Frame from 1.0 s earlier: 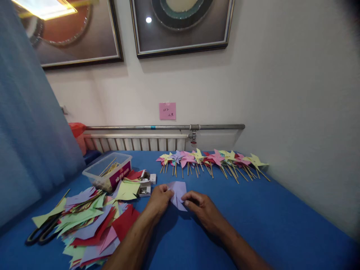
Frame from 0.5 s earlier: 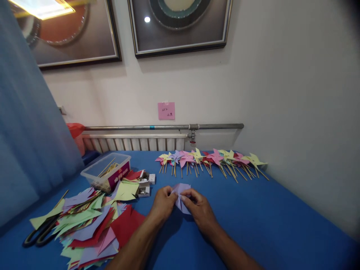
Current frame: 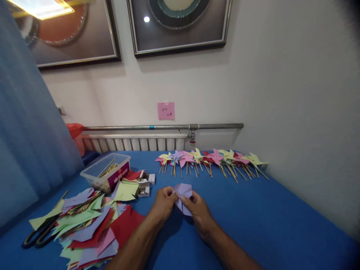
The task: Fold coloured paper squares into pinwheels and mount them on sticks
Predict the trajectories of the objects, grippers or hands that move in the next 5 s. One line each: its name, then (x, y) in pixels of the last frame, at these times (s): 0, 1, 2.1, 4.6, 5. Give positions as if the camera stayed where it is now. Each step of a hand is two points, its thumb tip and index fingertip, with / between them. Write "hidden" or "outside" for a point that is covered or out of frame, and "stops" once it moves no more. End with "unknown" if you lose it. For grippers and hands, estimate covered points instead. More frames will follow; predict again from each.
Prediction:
lavender paper pinwheel: (183, 198) (184, 197) (182, 196) (181, 201) (179, 207)
left hand: (183, 192)/(175, 197) (182, 194)/(175, 199) (181, 192)/(174, 198) (179, 193)/(178, 190) (175, 196)/(181, 194)
right hand: (180, 194)/(178, 191) (179, 194)/(179, 197) (182, 190)/(187, 202) (178, 197)/(176, 197) unknown

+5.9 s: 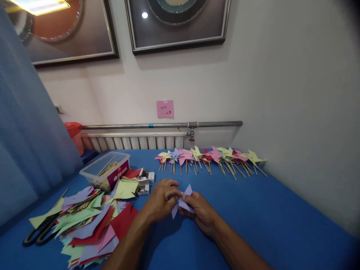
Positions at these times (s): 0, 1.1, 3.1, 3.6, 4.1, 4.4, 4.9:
lavender paper pinwheel: (182, 202) (183, 197) stops
left hand: (174, 197)/(185, 198) (176, 193)/(185, 193) (180, 189)/(176, 184) (139, 187)/(140, 189) (140, 189)/(140, 191) (142, 187)/(140, 191) (140, 183)/(141, 187)

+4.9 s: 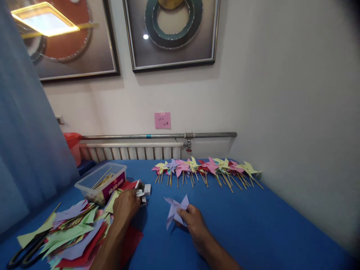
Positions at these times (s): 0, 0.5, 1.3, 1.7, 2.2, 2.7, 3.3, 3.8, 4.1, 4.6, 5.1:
left hand: (135, 196)/(137, 199) (138, 199)/(139, 202) (134, 192)/(135, 195) (153, 201)/(155, 203) (161, 209)/(165, 211) (173, 204)/(171, 204) (179, 206)/(177, 209) (177, 205)/(175, 209) (180, 203)/(173, 204) (179, 204)/(174, 209) (179, 205)/(174, 209)
right hand: (175, 207)/(175, 209) (175, 206)/(175, 210) (175, 207)/(177, 211) (175, 206)/(176, 208) (178, 204)/(178, 205) (179, 202)/(179, 203) (175, 204)/(174, 202) (175, 204)/(174, 204) stops

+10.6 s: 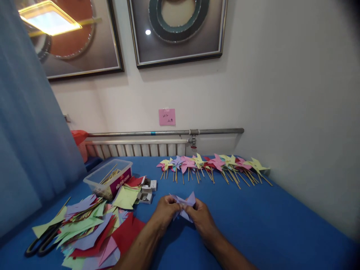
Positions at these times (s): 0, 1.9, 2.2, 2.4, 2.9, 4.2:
lavender paper pinwheel: (184, 205) (182, 206) (186, 204) (186, 203) (192, 199) (191, 199)
wooden stick: hidden hidden (166, 181) (171, 185) (178, 203) (179, 204)
right hand: (181, 202)/(181, 203) (180, 204)/(182, 203) (186, 202)/(186, 199) (185, 200)/(186, 198) (190, 196)/(192, 193) (189, 195)/(191, 193)

